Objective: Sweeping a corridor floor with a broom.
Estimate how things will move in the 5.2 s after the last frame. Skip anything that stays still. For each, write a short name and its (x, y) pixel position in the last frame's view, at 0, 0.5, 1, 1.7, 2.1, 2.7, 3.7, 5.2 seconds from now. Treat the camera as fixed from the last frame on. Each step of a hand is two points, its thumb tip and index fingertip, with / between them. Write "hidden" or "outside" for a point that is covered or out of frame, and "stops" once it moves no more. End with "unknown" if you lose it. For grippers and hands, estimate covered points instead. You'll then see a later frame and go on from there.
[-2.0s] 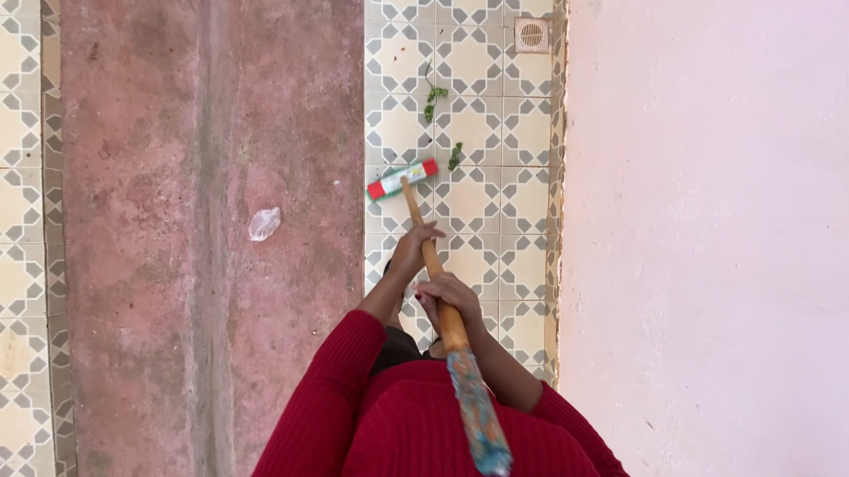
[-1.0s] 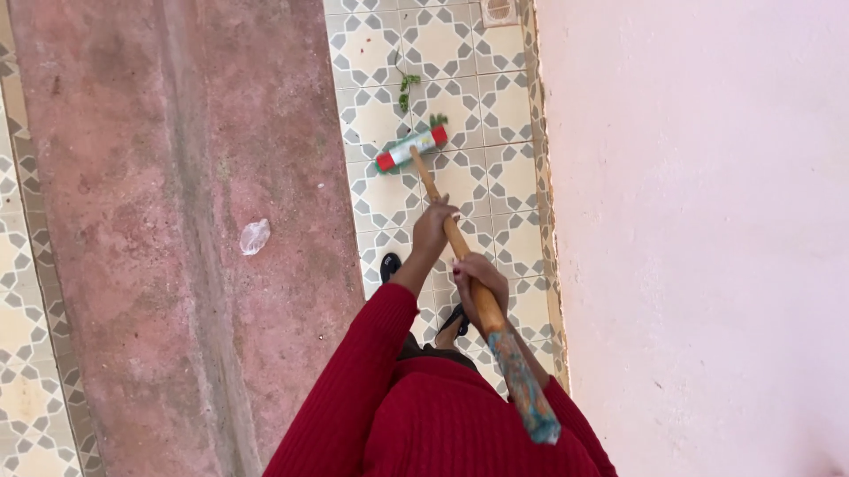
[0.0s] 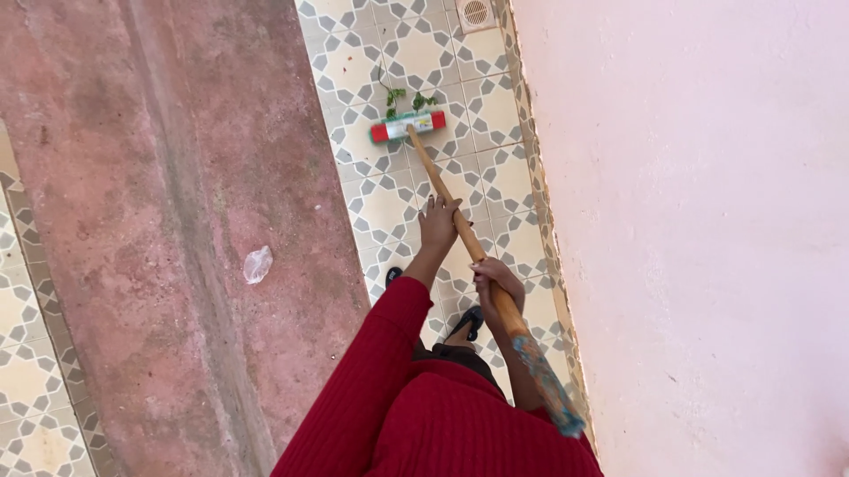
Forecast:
wooden-handled broom with red head: (466, 233) (448, 253) (469, 221) (470, 234) (478, 271) (401, 236) (371, 243) (446, 287)
small green leaf sprig: (422, 101) (422, 101) (427, 109) (434, 120) (404, 121) stops
left hand: (468, 221)/(463, 203) (452, 242)/(453, 232) (468, 208)/(465, 205) (465, 217)/(470, 212) (472, 253)/(470, 247) (401, 214)/(405, 208) (377, 213)/(375, 206) (429, 253)/(435, 257)
right hand: (478, 278)/(477, 274) (459, 292)/(458, 292) (495, 257)/(495, 245) (486, 282)/(492, 285) (511, 322)/(516, 320) (397, 274)/(396, 275) (365, 301)/(362, 307) (470, 359)/(470, 359)

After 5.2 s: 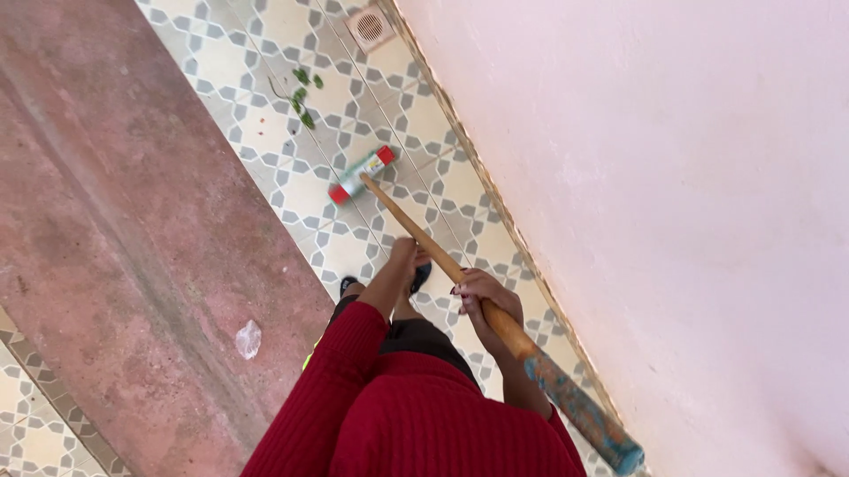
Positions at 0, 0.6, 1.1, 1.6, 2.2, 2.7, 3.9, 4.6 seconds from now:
wooden-handled broom with red head: (435, 252) (456, 247) (451, 242) (412, 235) (429, 260) (428, 227) (433, 237) (432, 254)
leafy green sprig with long stem: (301, 106) (301, 106) (294, 148) (308, 125) (274, 124) stops
small green leaf sprig: (306, 78) (306, 78) (308, 136) (328, 120) (302, 127) stops
left hand: (416, 234)/(424, 236) (447, 222)/(446, 224) (440, 215)/(440, 219) (399, 200)/(403, 205) (418, 232)/(421, 236) (415, 198)/(419, 202) (424, 210)/(426, 213) (422, 231)/(424, 234)
right hand: (465, 295)/(463, 295) (509, 298)/(494, 307) (522, 299)/(523, 314) (445, 289)/(451, 296) (452, 317)/(478, 326) (477, 278)/(490, 288) (450, 265)/(456, 277) (462, 280)/(477, 295)

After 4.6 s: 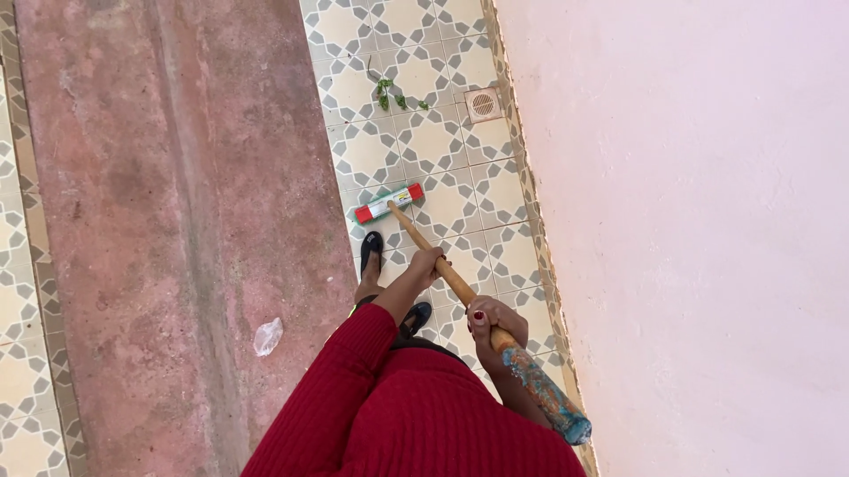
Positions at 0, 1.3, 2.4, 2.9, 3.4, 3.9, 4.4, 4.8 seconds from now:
wooden-handled broom with red head: (448, 273) (424, 257) (425, 256) (460, 275) (443, 236) (486, 252) (505, 222) (502, 229)
leafy green sprig with long stem: (382, 90) (382, 90) (369, 101) (371, 75) (376, 76) (426, 107) stops
small green leaf sprig: (405, 102) (405, 102) (400, 130) (443, 118) stops
left hand: (443, 248)/(443, 252) (427, 232)/(429, 236) (426, 223)/(428, 229) (467, 250)/(467, 255) (440, 206)/(440, 211) (474, 228)/(474, 231) (482, 193)/(484, 198) (482, 203)/(483, 206)
right hand: (478, 307)/(486, 326) (420, 289)/(423, 295) (431, 305)/(432, 316) (468, 339)/(471, 354) (494, 323)/(486, 324) (522, 307)/(525, 317) (555, 261)/(562, 273) (538, 260)/(549, 271)

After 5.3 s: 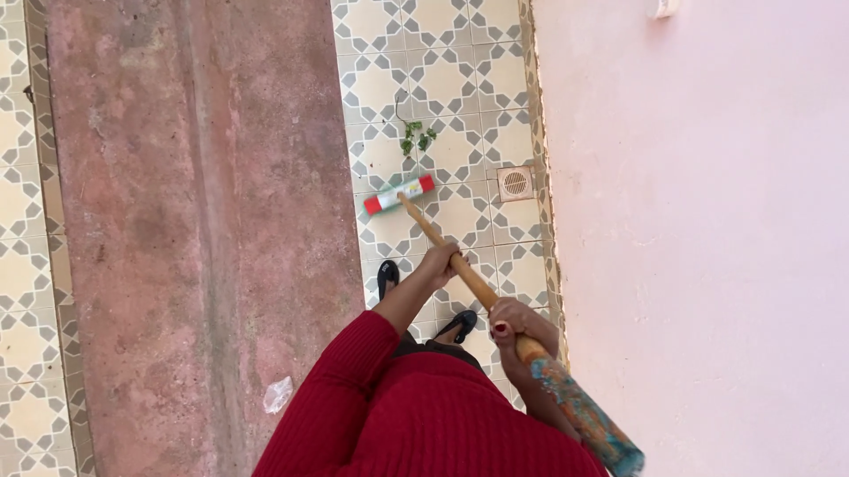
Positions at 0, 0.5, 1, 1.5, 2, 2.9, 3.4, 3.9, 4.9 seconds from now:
wooden-handled broom with red head: (463, 269) (440, 252) (447, 285) (434, 242) (423, 252) (427, 243) (460, 250) (436, 238) (419, 231)
leafy green sprig with long stem: (410, 134) (410, 134) (410, 134) (410, 134) (410, 134) (410, 134) (410, 134) (410, 134) (383, 119)
left hand: (458, 244)/(459, 249) (438, 220)/(440, 225) (446, 258)/(447, 262) (434, 217)/(436, 221) (428, 233)/(430, 238) (434, 226)/(436, 232) (460, 230)/(462, 235) (436, 217)/(439, 221) (414, 206)/(417, 213)
right hand: (495, 322)/(503, 334) (452, 301)/(457, 309) (469, 333)/(478, 346) (452, 283)/(453, 287) (422, 279)/(431, 295) (436, 272)/(443, 285) (509, 295)/(507, 309) (447, 275)/(447, 281) (424, 260)/(428, 269)

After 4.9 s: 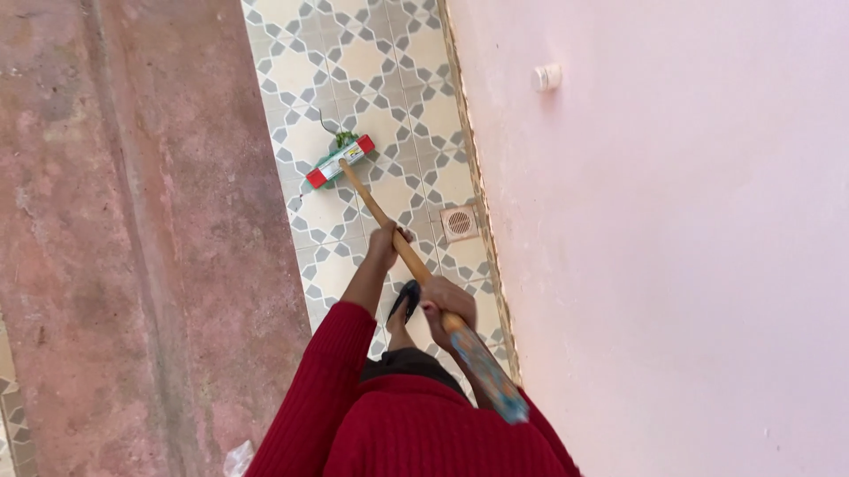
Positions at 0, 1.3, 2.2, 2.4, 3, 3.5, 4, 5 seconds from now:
wooden-handled broom with red head: (406, 252) (381, 269) (416, 276) (412, 254) (411, 228) (390, 197) (395, 201) (423, 155)
leafy green sprig with long stem: (342, 138) (348, 79) stops
left hand: (394, 218)/(399, 224) (390, 254)/(394, 259) (417, 252)/(421, 257) (410, 228)/(415, 233) (413, 222)/(416, 226) (396, 198)/(398, 203) (401, 201)/(403, 205) (415, 144)/(416, 148)
right hand: (422, 298)/(427, 303) (364, 294)/(380, 305) (429, 309)/(439, 319) (418, 287)/(425, 294) (424, 228)/(430, 238) (391, 181)/(394, 189) (399, 186)/(403, 194) (431, 148)/(442, 153)

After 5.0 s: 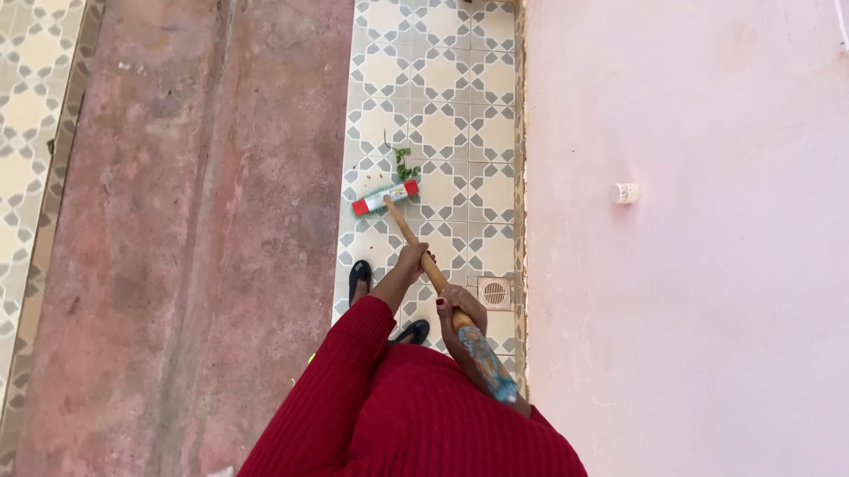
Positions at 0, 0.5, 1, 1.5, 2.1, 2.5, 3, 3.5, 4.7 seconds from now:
wooden-handled broom with red head: (432, 270) (436, 263) (438, 249) (441, 249) (432, 276) (410, 272) (433, 310) (413, 299) (418, 303)
left hand: (430, 242)/(430, 244) (438, 244)/(436, 248) (439, 238)/(437, 242) (443, 232)/(441, 235) (434, 262)/(434, 266) (411, 254)/(411, 256) (439, 286)/(440, 291) (415, 277)/(417, 283) (427, 271)/(433, 277)
right hand: (439, 295)/(448, 303) (450, 276)/(454, 285) (457, 251)/(464, 265) (458, 263)/(461, 275) (462, 301)/(464, 308) (419, 300)/(421, 311) (455, 353)/(460, 361) (438, 335)/(441, 341) (440, 367)/(451, 375)

